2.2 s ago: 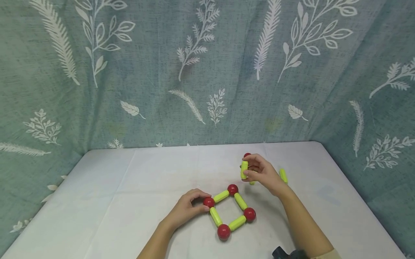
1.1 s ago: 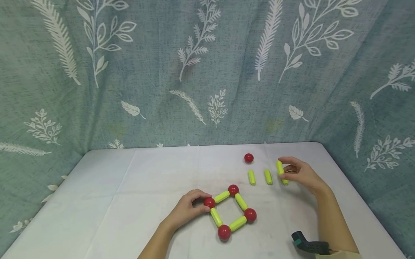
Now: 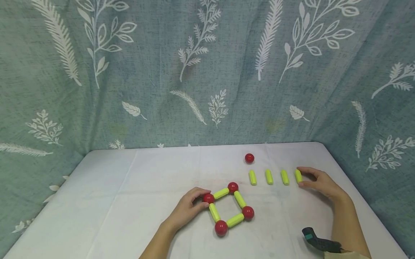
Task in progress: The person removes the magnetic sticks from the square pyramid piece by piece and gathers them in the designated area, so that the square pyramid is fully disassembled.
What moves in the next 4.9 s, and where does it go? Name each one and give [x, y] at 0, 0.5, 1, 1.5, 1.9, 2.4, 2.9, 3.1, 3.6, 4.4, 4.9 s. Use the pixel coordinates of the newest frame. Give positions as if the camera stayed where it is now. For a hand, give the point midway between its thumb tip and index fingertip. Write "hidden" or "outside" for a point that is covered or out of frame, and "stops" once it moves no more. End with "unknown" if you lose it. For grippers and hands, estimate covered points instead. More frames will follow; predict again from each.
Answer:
red magnetic ball: [208, 199] [207, 197] [206, 197] [207, 201] [210, 212] [209, 239] stops
red magnetic ball: [233, 188] [229, 184] [225, 180] [224, 182] [221, 188] [210, 205] stops
red magnetic ball: [248, 213] [246, 206] [246, 198] [246, 197] [246, 196] [239, 204] [239, 204] [241, 202] [248, 179] [266, 156] [265, 157]
red magnetic ball: [221, 227] [223, 224] [226, 219] [230, 221] [239, 226] [243, 239] stops
yellow-green magnetic stick: [221, 194] [218, 191] [217, 188] [216, 191] [216, 199] [210, 221] stops
yellow-green magnetic stick: [239, 199] [237, 194] [235, 189] [234, 189] [233, 192] [225, 205] stops
yellow-green magnetic stick: [235, 220] [235, 215] [237, 209] [239, 209] [243, 211] [241, 221] stops
yellow-green magnetic stick: [214, 212] [214, 210] [216, 208] [218, 211] [224, 219] [226, 239] stops
left hand: [203, 198] [202, 197] [202, 196] [203, 201] [203, 211] [204, 197] [206, 203] stops
right hand: [289, 176] [290, 169] [272, 166] [242, 186] [233, 197] [226, 206] [226, 206] [228, 204] [238, 179] [257, 155] [258, 155]

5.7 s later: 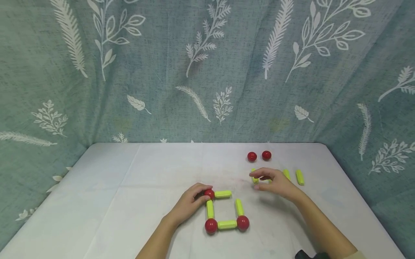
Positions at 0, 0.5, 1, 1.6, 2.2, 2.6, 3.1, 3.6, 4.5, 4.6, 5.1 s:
red magnetic ball: [211, 225] [211, 225] [212, 227] [211, 225] [212, 225] [212, 227] [213, 229] [210, 230] [201, 233] [200, 233] [203, 232]
red magnetic ball: [243, 222] [242, 223] [244, 224] [243, 222] [243, 222] [244, 222] [245, 221] [243, 225] [234, 234] [233, 232] [234, 223]
yellow-green magnetic stick: [210, 209] [210, 210] [210, 211] [209, 209] [210, 210] [210, 210] [210, 212] [208, 214] [204, 216] stops
yellow-green magnetic stick: [223, 194] [223, 195] [223, 194] [238, 190] [259, 198] [265, 204] [259, 204] stops
yellow-green magnetic stick: [239, 207] [239, 209] [240, 210] [239, 207] [239, 207] [240, 207] [239, 207] [238, 209] [239, 223] [239, 222] [240, 204]
yellow-green magnetic stick: [227, 225] [227, 225] [228, 226] [227, 224] [227, 224] [228, 225] [229, 225] [227, 228] [217, 234] [216, 233] [219, 227]
right hand: [244, 180] [219, 193] [211, 195] [225, 190] [246, 197] [246, 204] [246, 203] [244, 203] [228, 226] [227, 224] [229, 205]

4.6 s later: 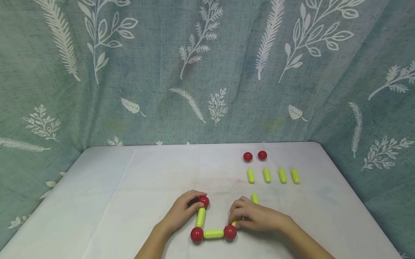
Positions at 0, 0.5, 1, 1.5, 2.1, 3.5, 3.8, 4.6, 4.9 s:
red magnetic ball: [197, 235] [200, 234] [202, 232] [201, 232] [201, 232] [205, 231] [210, 233] [213, 236] [213, 236]
red magnetic ball: [230, 232] [231, 224] [231, 221] [232, 221] [232, 221] [233, 216] [236, 214] [238, 218] [239, 209]
yellow-green magnetic stick: [236, 222] [236, 204] [244, 195] [256, 195] [273, 201] stops
yellow-green magnetic stick: [213, 234] [216, 229] [217, 227] [217, 227] [217, 227] [220, 224] [223, 223] [226, 226] [226, 227]
right hand: [224, 225] [226, 205] [233, 196] [246, 196] [263, 202] [258, 196] [237, 205] [224, 218] [225, 209]

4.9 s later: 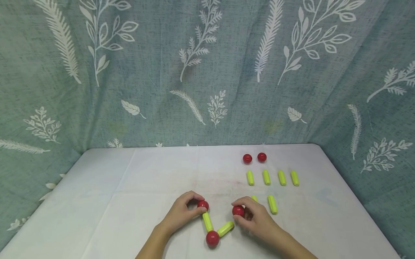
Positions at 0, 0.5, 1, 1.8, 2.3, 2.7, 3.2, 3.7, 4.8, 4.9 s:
red magnetic ball: [238, 212] [243, 197] [259, 180] [276, 160] [277, 156] stops
right hand: [224, 211] [233, 196] [248, 180] [266, 158] [269, 155] [270, 155] [271, 155] [270, 153] [231, 191] [227, 198]

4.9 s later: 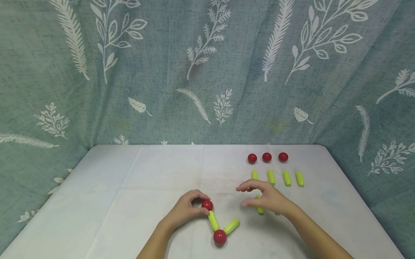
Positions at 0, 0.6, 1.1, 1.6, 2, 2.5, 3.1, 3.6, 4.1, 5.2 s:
red magnetic ball: [220, 237] [220, 239] [221, 239] [220, 236] [219, 234] [219, 232] [218, 224] [221, 227] [226, 215] [227, 212]
red magnetic ball: [207, 206] [206, 209] [206, 209] [205, 207] [203, 206] [200, 206] [195, 204] [197, 208] stops
yellow-green magnetic stick: [213, 221] [212, 223] [212, 223] [212, 220] [210, 219] [209, 219] [206, 214] [208, 217] [211, 212] [212, 210]
yellow-green magnetic stick: [231, 227] [231, 228] [233, 229] [233, 227] [234, 227] [234, 224] [237, 225] [243, 224] [262, 208] [294, 203]
left hand: [203, 205] [200, 209] [200, 209] [200, 207] [197, 206] [195, 206] [191, 205] [193, 207] stops
right hand: [232, 196] [219, 225] [216, 234] [216, 232] [216, 231] [216, 225] [219, 227] [229, 223] [248, 209] [281, 202]

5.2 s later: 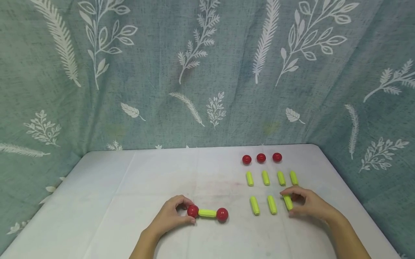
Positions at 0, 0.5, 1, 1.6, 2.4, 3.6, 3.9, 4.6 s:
red magnetic ball: [222, 214] [223, 214] [225, 215] [230, 214] [234, 221] [235, 220] [237, 206] [264, 179]
red magnetic ball: [193, 212] [193, 211] [195, 213] [200, 215] [203, 221] stops
yellow-green magnetic stick: [207, 213] [208, 213] [210, 215] [215, 215] [218, 221] stops
left hand: [188, 213] [188, 212] [189, 214] [194, 217] [196, 223] stops
right hand: [276, 202] [276, 203] [277, 198] [260, 194] [225, 216] [219, 220] [225, 205] [252, 178]

